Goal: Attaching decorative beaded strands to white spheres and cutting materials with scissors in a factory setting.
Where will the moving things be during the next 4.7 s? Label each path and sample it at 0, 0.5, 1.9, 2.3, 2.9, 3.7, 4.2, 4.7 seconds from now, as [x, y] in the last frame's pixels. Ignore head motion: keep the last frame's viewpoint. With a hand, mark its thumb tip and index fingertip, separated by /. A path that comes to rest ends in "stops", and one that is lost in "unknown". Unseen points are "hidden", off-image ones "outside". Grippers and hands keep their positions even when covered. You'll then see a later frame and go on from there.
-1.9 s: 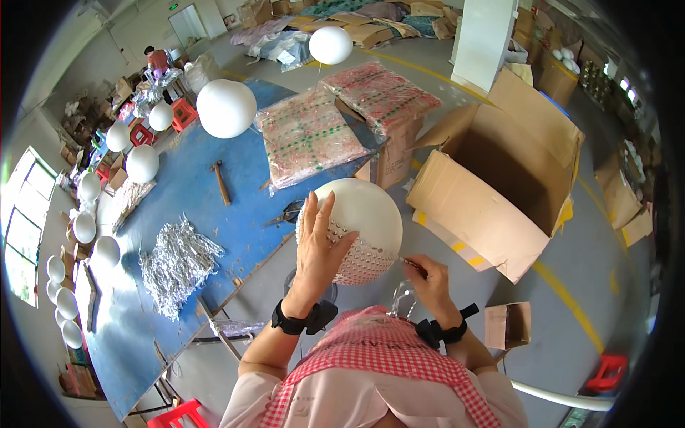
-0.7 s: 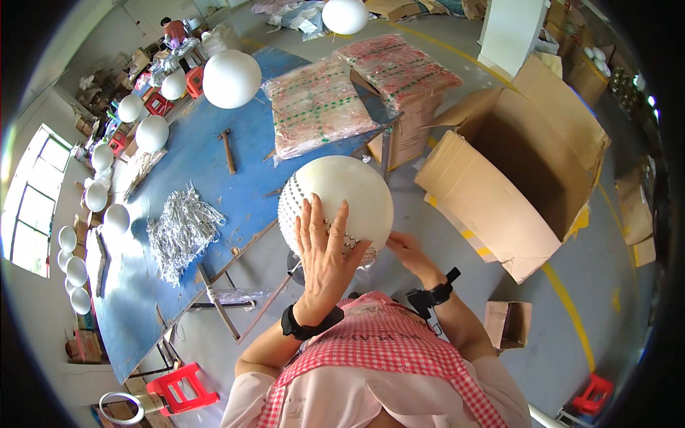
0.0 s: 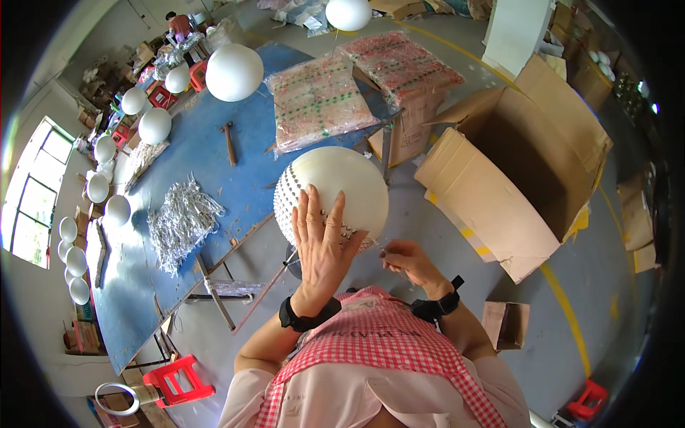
single silver beaded strand: [380, 248] [396, 254] [385, 240] [400, 240] [395, 239] [402, 249] [414, 260] [413, 277]
left hand: [358, 232]/[341, 195] [358, 232]/[340, 193] [334, 211]/[294, 170] [329, 204]/[308, 170] [339, 204]/[308, 167] [338, 205]/[312, 169] [345, 198]/[319, 165] [355, 206]/[328, 168]
right hand: [386, 257]/[381, 261] [404, 265]/[405, 263] [393, 237]/[394, 243] [405, 243]/[404, 240] [404, 248]/[402, 254] [414, 261]/[410, 266] [415, 268]/[416, 262] [426, 255]/[426, 255]

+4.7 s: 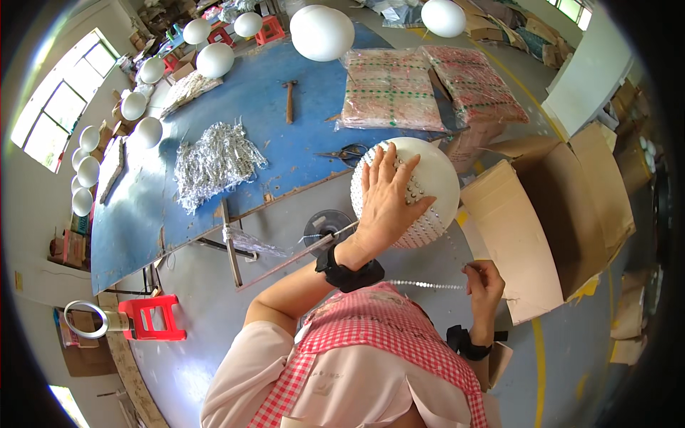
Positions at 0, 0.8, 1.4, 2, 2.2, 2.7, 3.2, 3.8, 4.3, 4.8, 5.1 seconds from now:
single silver beaded strand: [449, 286] [458, 261] [448, 250] [452, 247] [446, 246] [448, 253] [445, 253] [449, 257] [446, 250] [450, 248] [445, 250]
left hand: [427, 202]/[415, 157] [424, 201]/[411, 158] [422, 200]/[409, 151] [423, 201]/[416, 160] [415, 190]/[406, 155] [417, 191]/[405, 152] [422, 195]/[409, 150] [423, 203]/[414, 156] [417, 191]/[408, 151] [412, 192]/[403, 151] [417, 191]/[397, 142]
right hand: [468, 269]/[468, 269] [469, 276]/[465, 283] [459, 252]/[456, 258] [456, 259]/[452, 266] [454, 257]/[448, 264] [454, 263]/[453, 262] [456, 256]/[451, 260] [453, 271]/[448, 279] [450, 260]/[443, 267] [456, 259]/[450, 265] [454, 253]/[447, 253]

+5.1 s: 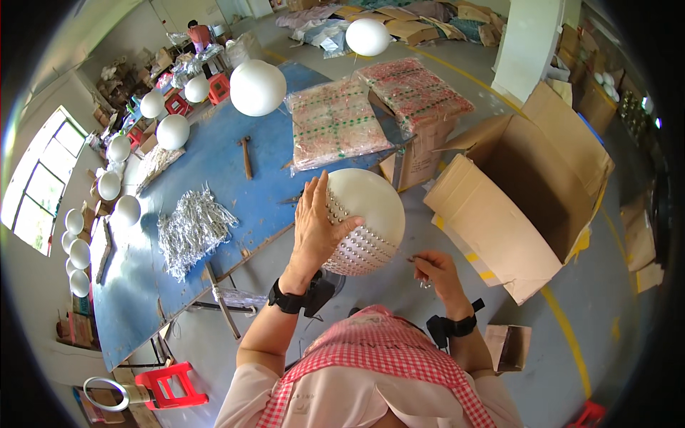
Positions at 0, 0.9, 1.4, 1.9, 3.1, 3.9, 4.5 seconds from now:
single silver beaded strand: [409, 260] [425, 265] [429, 262] [429, 264] [409, 255] [403, 260] [388, 250]
left hand: [357, 215]/[328, 177] [360, 229]/[344, 188] unknown
right hand: [418, 260]/[411, 263] [445, 275]/[440, 270] [456, 272]/[450, 269] [451, 278]/[446, 278] [420, 257]/[415, 254] [412, 268]/[411, 271] [391, 256]/[392, 252]

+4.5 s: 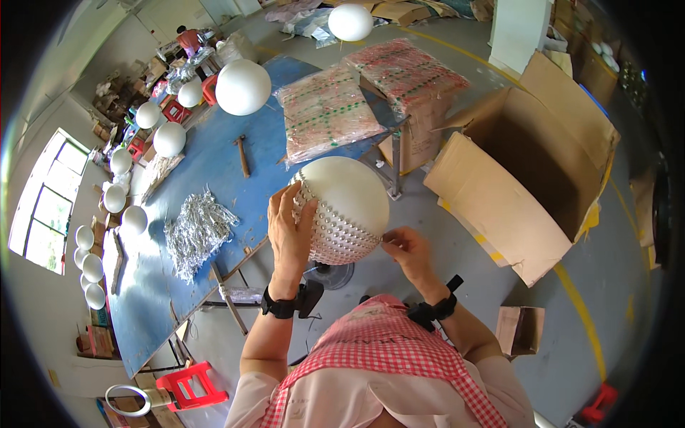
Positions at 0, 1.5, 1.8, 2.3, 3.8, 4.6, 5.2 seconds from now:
single silver beaded strand: [381, 239] [388, 244] [387, 239] [382, 235] [381, 232] [403, 232] hidden
left hand: [313, 203]/[298, 185] [326, 208]/[296, 185] [329, 206]/[298, 184] [330, 206]/[299, 183] [329, 199]/[304, 179] [317, 217]/[278, 183] [215, 289]/[208, 283]
right hand: [385, 245]/[386, 240] [398, 251]/[398, 244] [396, 247]/[395, 240] [389, 242]/[386, 236] [385, 239]/[386, 234] [407, 230]/[406, 243] [410, 265]/[413, 273]

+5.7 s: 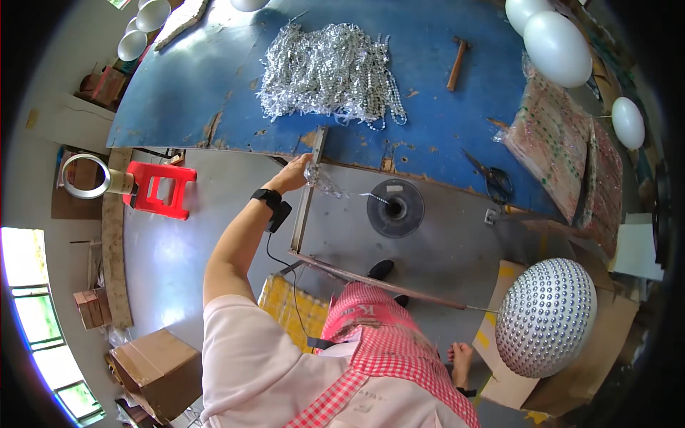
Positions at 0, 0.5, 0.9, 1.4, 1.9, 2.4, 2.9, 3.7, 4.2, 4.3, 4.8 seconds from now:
bundle of silver beaded strands: [320, 179] [317, 184] [304, 183] [256, 183] [142, 265] hidden hidden [483, 421] outside outside outside
left hand: [306, 178]/[313, 155] [306, 185]/[308, 173] [290, 182]/[292, 183] [230, 167]/[249, 167] [44, 217]/[45, 166] unknown
right hand: [456, 343]/[453, 348] [452, 345]/[450, 349] [450, 344]/[448, 348] [450, 339]/[447, 343] [447, 349]/[446, 352] [451, 337]/[451, 339] [452, 370]/[444, 340] [445, 390]/[445, 384] [464, 392]/[454, 391] [463, 392]/[452, 392] [458, 384]/[446, 386]

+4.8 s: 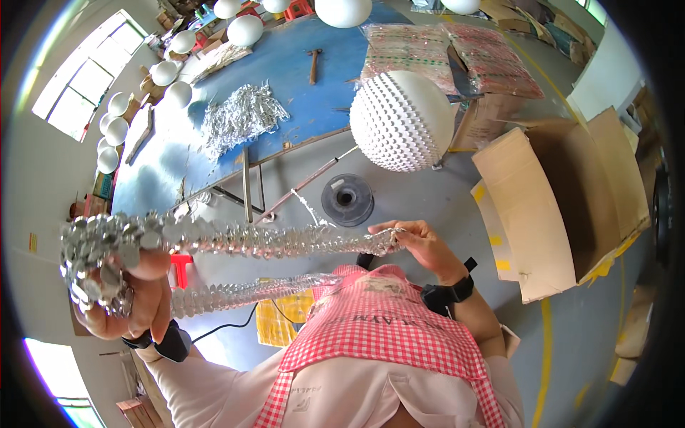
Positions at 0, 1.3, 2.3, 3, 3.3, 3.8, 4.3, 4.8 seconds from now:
bundle of silver beaded strands: [203, 241] [340, 211] [527, 247] [517, 309] [521, 313] [515, 326] [507, 367] [510, 386]
left hand: [88, 308]/[109, 263] [241, 232]/[310, 211] [573, 206]/[587, 217] [573, 271]/[579, 276] [572, 277]/[580, 274] [573, 283]/[584, 275] [553, 277]/[564, 269] [525, 262]/[533, 267]
right hand: [395, 231]/[386, 242] [499, 303]/[498, 287] [478, 306]/[478, 304] [458, 402]/[456, 394] [461, 415]/[450, 406] [439, 407]/[428, 398] outside outside

